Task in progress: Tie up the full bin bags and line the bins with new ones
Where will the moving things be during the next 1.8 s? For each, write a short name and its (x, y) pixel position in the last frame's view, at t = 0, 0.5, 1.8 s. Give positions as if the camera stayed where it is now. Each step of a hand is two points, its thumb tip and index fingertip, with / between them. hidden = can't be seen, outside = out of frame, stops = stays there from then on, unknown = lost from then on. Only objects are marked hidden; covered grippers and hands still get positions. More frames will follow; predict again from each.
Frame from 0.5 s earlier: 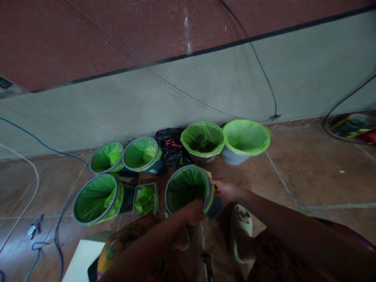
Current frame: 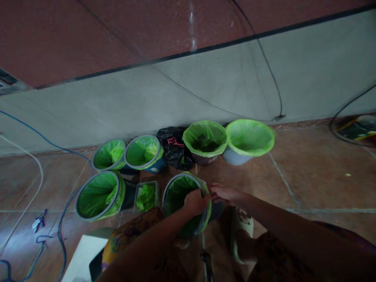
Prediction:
blue bin with green liner and grey rim: (190, 203) (193, 198) (183, 200)
left hand: (210, 197)/(202, 198) (206, 206)/(203, 206) (205, 190)/(203, 194)
right hand: (208, 192)/(207, 192) (208, 190)/(208, 188) (204, 212)/(209, 210)

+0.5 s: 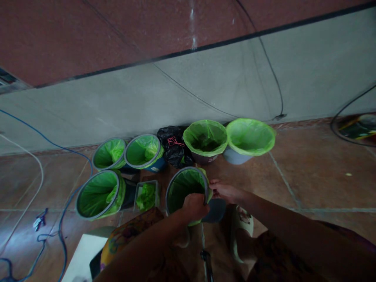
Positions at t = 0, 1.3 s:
blue bin with green liner and grey rim: (193, 197) (183, 199)
left hand: (206, 205)/(203, 206) (205, 189)/(203, 193)
right hand: (208, 189)/(209, 188) (204, 211)/(209, 209)

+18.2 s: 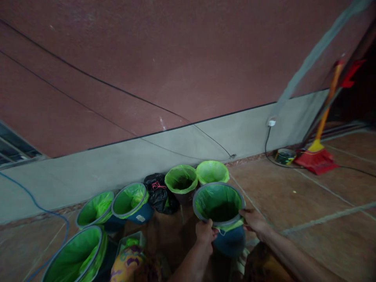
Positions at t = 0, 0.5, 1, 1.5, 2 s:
blue bin with green liner and grey rim: (222, 215) (256, 185) (244, 164) (243, 164) (241, 167)
left hand: (210, 219)/(211, 224) (246, 192)/(245, 196) (238, 174)/(239, 176) (237, 175)/(238, 178) (227, 192)/(225, 194)
right hand: (237, 211)/(237, 215) (273, 193)/(272, 196) (256, 173)/(257, 174) (250, 173)/(251, 175) (235, 200)/(234, 203)

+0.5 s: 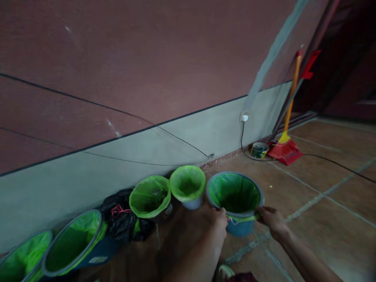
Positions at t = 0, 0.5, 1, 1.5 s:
blue bin with green liner and grey rim: (236, 201) (222, 170) (221, 170) (219, 174)
left hand: (226, 207)/(225, 212) (217, 180)/(218, 183) (216, 182)/(217, 185) (205, 208)/(203, 210)
right hand: (255, 207)/(254, 210) (235, 177)/(237, 179) (230, 178)/(231, 180) (214, 217)/(215, 219)

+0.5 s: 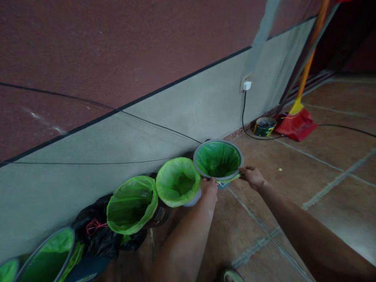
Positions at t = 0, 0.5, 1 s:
left hand: (214, 175)/(215, 178) (213, 177)/(215, 180) (199, 216)/(197, 218)
right hand: (237, 168)/(240, 170) (230, 170)/(231, 172) (212, 227)/(213, 226)

